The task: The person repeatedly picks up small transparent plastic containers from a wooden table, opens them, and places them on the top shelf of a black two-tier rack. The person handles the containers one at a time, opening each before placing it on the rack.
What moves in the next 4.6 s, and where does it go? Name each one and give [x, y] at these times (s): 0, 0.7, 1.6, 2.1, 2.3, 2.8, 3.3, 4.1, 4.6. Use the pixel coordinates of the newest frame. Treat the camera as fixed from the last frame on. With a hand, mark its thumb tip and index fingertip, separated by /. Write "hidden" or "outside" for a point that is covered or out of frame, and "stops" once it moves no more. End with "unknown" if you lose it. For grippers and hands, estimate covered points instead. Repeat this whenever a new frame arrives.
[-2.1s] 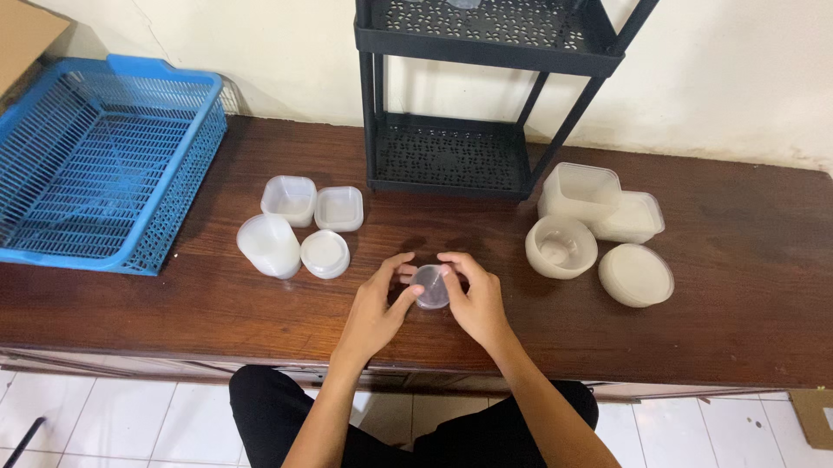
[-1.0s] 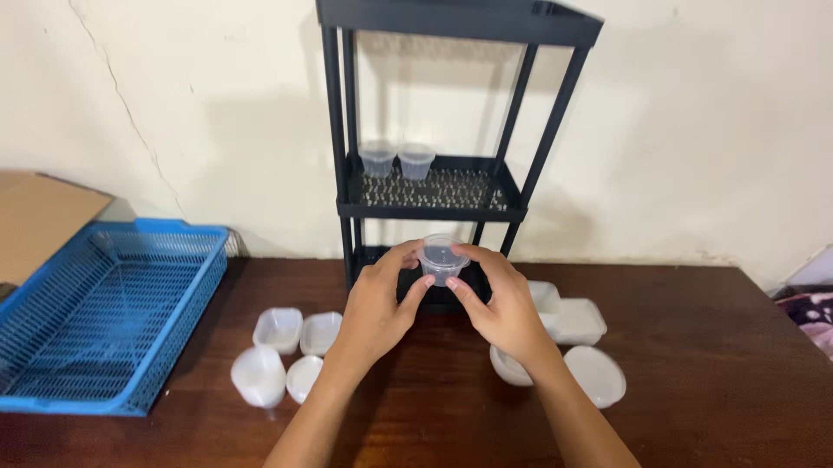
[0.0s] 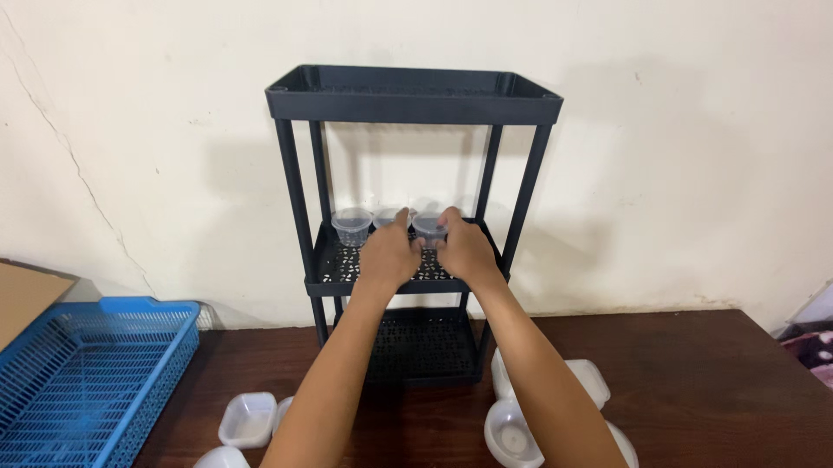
small clear plastic cup: [221, 460] [221, 460] [221, 460] [221, 460] [221, 460] [216, 462] [212, 463] [207, 462] [265, 456]
small clear round lid: [284, 459] [284, 459] [284, 459] [284, 459] [284, 459] [268, 461] [281, 458] [278, 462] [334, 449]
left hand: [419, 244]/[403, 213] [416, 242]/[402, 220] outside outside outside/[202, 462] [241, 462]/[197, 434] [235, 461]/[192, 434] [233, 466]/[186, 438] outside/[242, 441]
right hand: [435, 243]/[443, 225] [437, 240]/[446, 217] outside/[413, 447] outside/[337, 446] outside/[278, 436] outside/[246, 428] outside/[270, 445] outside/[262, 451] outside/[320, 437]

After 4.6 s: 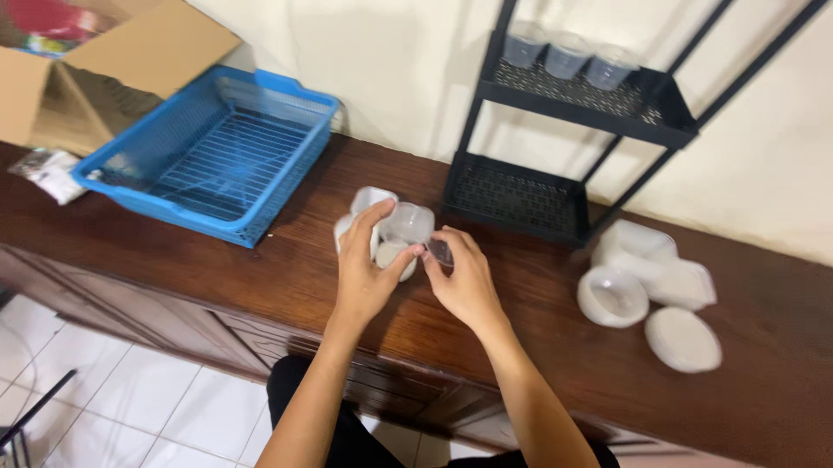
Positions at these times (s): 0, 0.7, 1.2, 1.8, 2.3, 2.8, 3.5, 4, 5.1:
small clear plastic cup: [405, 225] [477, 282] stops
small clear round lid: [440, 252] [501, 295] [501, 284] [475, 287] stops
left hand: [420, 252]/[390, 205] [485, 305]/[474, 258] [489, 304]/[479, 254] [487, 304]/[479, 257] [481, 299]/[476, 255] [477, 300]/[471, 259] [468, 289]/[475, 264] [473, 286]/[475, 262] [474, 290]/[468, 263]
right hand: [428, 256]/[436, 235] [515, 305]/[509, 286] [515, 279]/[512, 264] [482, 282]/[479, 274] [495, 283]/[482, 275] [492, 278]/[485, 282] [494, 277]/[499, 287] [494, 283]/[483, 279] [495, 277]/[499, 282]

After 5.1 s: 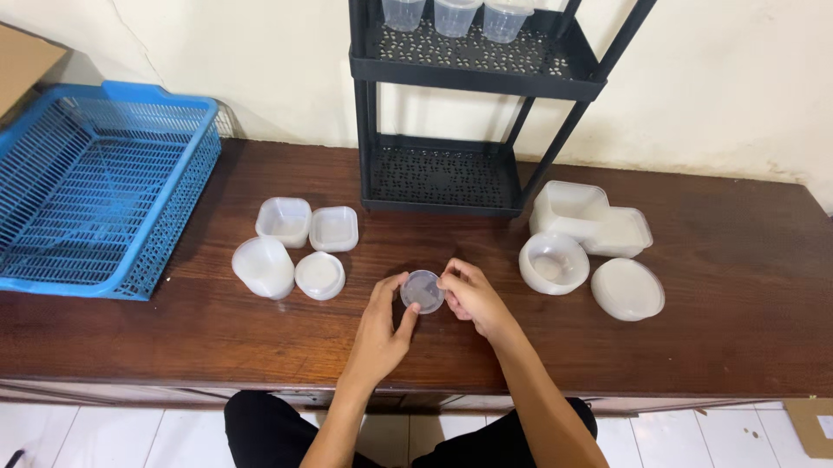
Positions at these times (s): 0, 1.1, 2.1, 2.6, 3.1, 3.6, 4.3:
small clear plastic cup: [422, 292] [419, 288] [415, 287] [415, 291] [407, 285] [404, 281] [410, 290]
small clear round lid: [422, 290] [419, 285] [415, 284] [416, 288] [407, 283] [404, 278] [410, 288]
left hand: [416, 305]/[406, 275] [422, 305]/[403, 272] [406, 298]/[400, 268] [392, 290]/[395, 278] [404, 293]/[393, 269] [411, 297]/[389, 262] [401, 289]/[399, 267]
right hand: [441, 281]/[446, 285] [438, 273]/[437, 276] [419, 267]/[418, 272] [416, 287]/[423, 279] [418, 281]/[421, 280] [415, 280]/[409, 272] [415, 277]/[404, 277]

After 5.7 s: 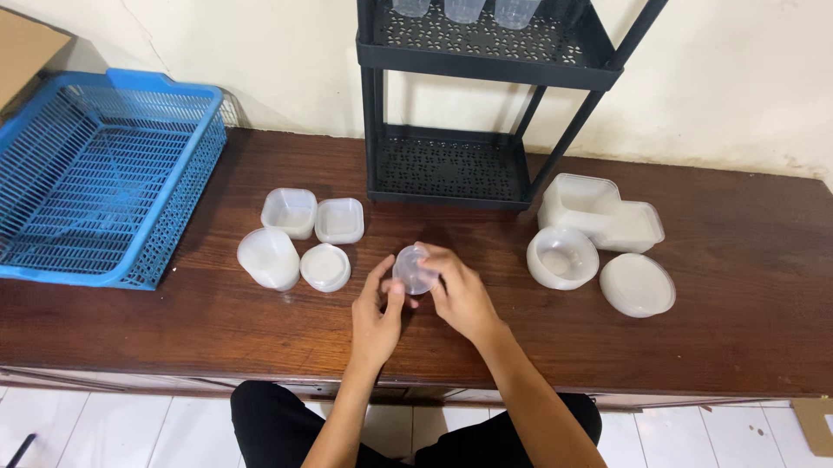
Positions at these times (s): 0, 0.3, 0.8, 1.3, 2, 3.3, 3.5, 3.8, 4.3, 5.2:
small clear plastic cup: [414, 270] [404, 272] [413, 273] [416, 276] [412, 272] [440, 282] [461, 255] [494, 237] [544, 116] [569, 40]
small clear round lid: [414, 268] [404, 272] [413, 271] [416, 262] [412, 268] [440, 276] [462, 250] [496, 229] [548, 103] [572, 29]
left hand: [402, 282]/[392, 258] [400, 278]/[387, 256] [416, 289]/[392, 253] [412, 295]/[398, 262] [410, 290]/[397, 260] [436, 303]/[419, 264] [454, 281]/[437, 242] [485, 263]/[463, 219] [522, 146]/[513, 105] [512, 53]/[522, 8]
right hand: [420, 275]/[423, 260] [424, 297]/[422, 251] [421, 284]/[422, 248] [423, 294]/[422, 250] [422, 287]/[414, 270] [441, 303]/[449, 269] [464, 284]/[478, 248] [494, 268]/[512, 226] [543, 147]/[562, 113] [562, 84]/[565, 75]

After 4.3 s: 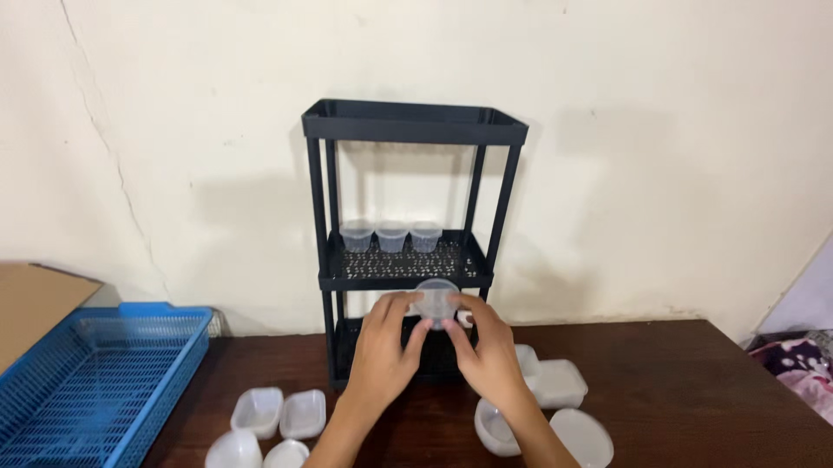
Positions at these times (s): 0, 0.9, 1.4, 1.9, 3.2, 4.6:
small clear plastic cup: [436, 303] [464, 240] [456, 233] stops
small clear round lid: [436, 295] [464, 234] [456, 227] [456, 224] [459, 226] [459, 218]
left hand: [428, 322]/[417, 295] [431, 248]/[433, 220] [424, 256]/[418, 228] [426, 256]/[416, 227] [419, 255]/[401, 224] outside/[377, 459]
right hand: [446, 320]/[454, 296] [468, 266]/[470, 259] [459, 255]/[460, 252] [460, 250]/[460, 245] [464, 253]/[464, 245] outside/[392, 443]

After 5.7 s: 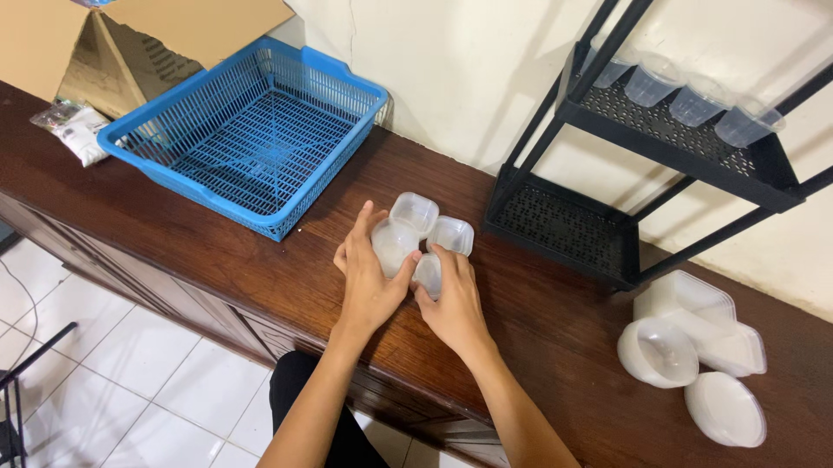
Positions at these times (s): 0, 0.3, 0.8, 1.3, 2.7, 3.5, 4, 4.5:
small clear plastic cup: [394, 244] [400, 226] [495, 304] [508, 324] [495, 326] stops
small clear round lid: [427, 272] [433, 274] [527, 318] [550, 341] [502, 322] [498, 326] stops
left hand: [418, 258]/[363, 202] [425, 243]/[367, 186] [516, 330]/[485, 263] [525, 350]/[528, 315] [492, 311]/[489, 301] [491, 314]/[495, 304] [493, 319]/[500, 301] [510, 333]/[505, 303]
right hand: [419, 288]/[434, 244] [426, 283]/[444, 244] [511, 332]/[525, 300] [566, 344]/[549, 334] [515, 321]/[515, 310] [518, 319]/[507, 316] stops

